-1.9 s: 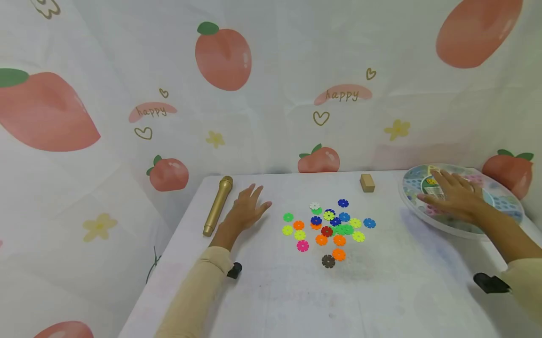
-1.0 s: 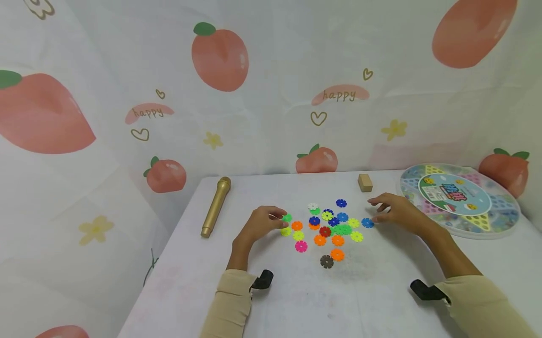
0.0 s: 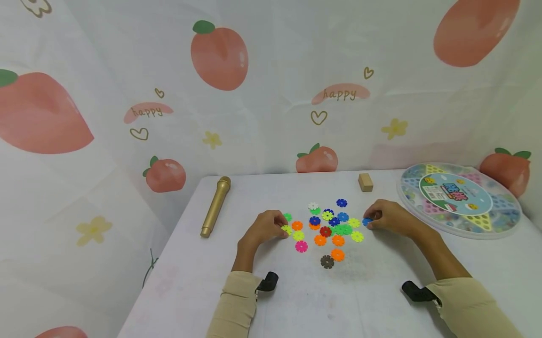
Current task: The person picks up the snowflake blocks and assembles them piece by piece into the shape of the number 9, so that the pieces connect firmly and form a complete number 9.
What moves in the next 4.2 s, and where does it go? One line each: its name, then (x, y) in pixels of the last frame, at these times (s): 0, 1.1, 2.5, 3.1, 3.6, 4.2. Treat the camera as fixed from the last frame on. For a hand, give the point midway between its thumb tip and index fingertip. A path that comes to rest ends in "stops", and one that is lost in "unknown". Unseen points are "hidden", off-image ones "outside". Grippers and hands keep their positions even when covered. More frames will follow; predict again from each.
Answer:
yellow snowflake block: (286, 229) (313, 216) (322, 214) (324, 215) hidden hidden
light blue snowflake block: (368, 222) (348, 207) (329, 213) (329, 214) (331, 214) (325, 215)
left hand: (286, 232) (311, 215) (319, 216) (324, 217) stops
right hand: (364, 224) (347, 212) (330, 217) (332, 217) (331, 220) (339, 220)

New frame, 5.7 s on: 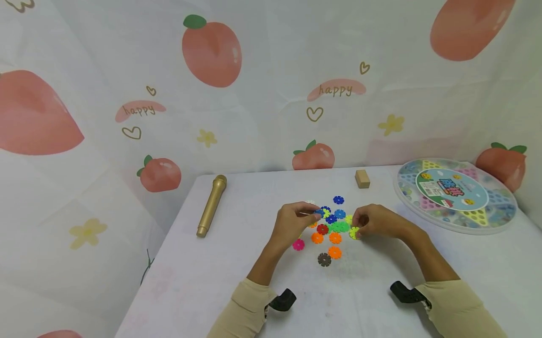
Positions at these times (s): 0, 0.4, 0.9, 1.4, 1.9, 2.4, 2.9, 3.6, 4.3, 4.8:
yellow snowflake block: (354, 232) (350, 220) (338, 216) (335, 217) (334, 218) (334, 218) (331, 218) (327, 217) (323, 216) (323, 215)
left hand: (319, 215) (321, 215) (324, 218) (327, 220) (327, 221) (327, 220) (327, 220) (332, 218) (327, 217) (325, 217)
right hand: (352, 235) (349, 221) (337, 215) (336, 216) (334, 215) (333, 216) (330, 216) (329, 212) (342, 207) (348, 213)

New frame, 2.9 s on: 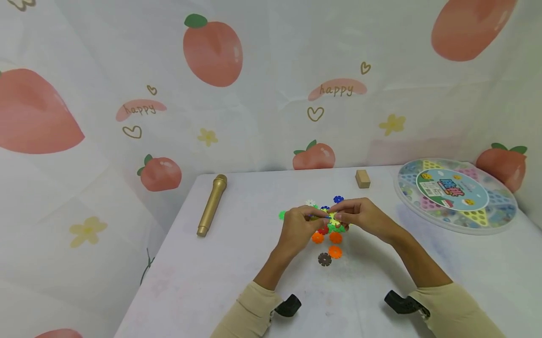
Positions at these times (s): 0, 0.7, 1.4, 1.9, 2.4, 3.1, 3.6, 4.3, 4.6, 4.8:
yellow snowflake block: (350, 220) (350, 220) (350, 220) (350, 220) (352, 222) (357, 224) (343, 216) (336, 215) stops
right hand: (331, 216) (330, 212) (343, 207) (348, 213) (347, 221) (351, 228) (341, 216) (338, 217) stops

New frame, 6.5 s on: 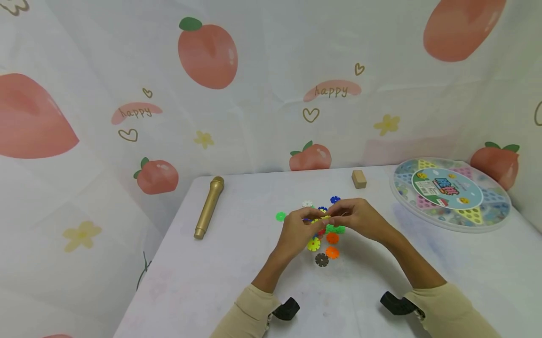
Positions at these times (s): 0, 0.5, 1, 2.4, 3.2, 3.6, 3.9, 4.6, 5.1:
green snowflake block: (340, 229) (340, 229) (338, 228) (344, 222) (334, 217) (332, 218) stops
right hand: (326, 221) (330, 222) (334, 228) (343, 224) (333, 216) stops

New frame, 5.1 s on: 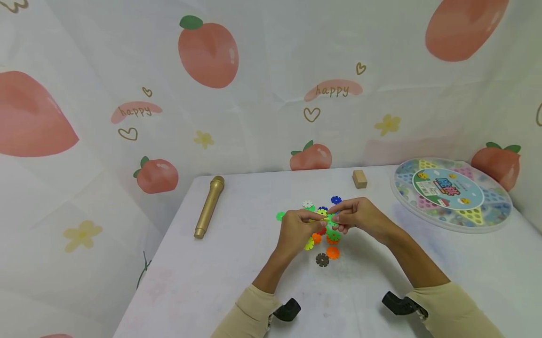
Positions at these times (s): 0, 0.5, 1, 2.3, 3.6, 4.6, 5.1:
yellow snowflake block: (309, 244) (312, 245) (316, 254) (307, 248) stops
light blue snowflake block: hidden hidden (315, 244) (305, 239) stops
green snowflake block: (330, 220) (329, 215) (325, 218) (312, 213) (312, 213) stops
dark brown snowflake block: (323, 259) (323, 259) (323, 259) (323, 259) (325, 250) (328, 207) (327, 210)
left hand: (325, 222) (323, 217) (328, 219) (314, 215) (314, 214) (316, 212) (318, 213)
right hand: (331, 218) (329, 213) (328, 217) (322, 251) (323, 252) (328, 209) (327, 210)

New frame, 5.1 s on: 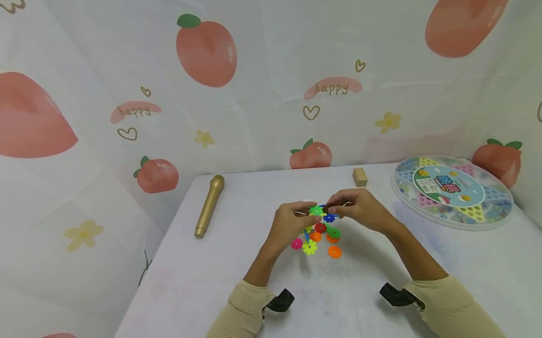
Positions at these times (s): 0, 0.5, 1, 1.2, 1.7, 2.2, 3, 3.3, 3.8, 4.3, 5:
yellow snowflake block: (310, 247) (312, 247) (313, 245) (312, 246) (316, 246) (316, 252) (317, 254) stops
light blue snowflake block: (307, 237) (308, 238) (309, 236) (309, 237) (312, 237) (312, 242) stops
green snowflake block: (334, 233) (334, 233) (334, 233) (334, 233) (334, 233) (334, 233) (334, 233) (334, 233) (333, 232) (335, 230) (336, 215)
right hand: (326, 209) (324, 211) (323, 209) (325, 210) (326, 208) (325, 211) (326, 219) (328, 225) (329, 235) (331, 236) (333, 215)

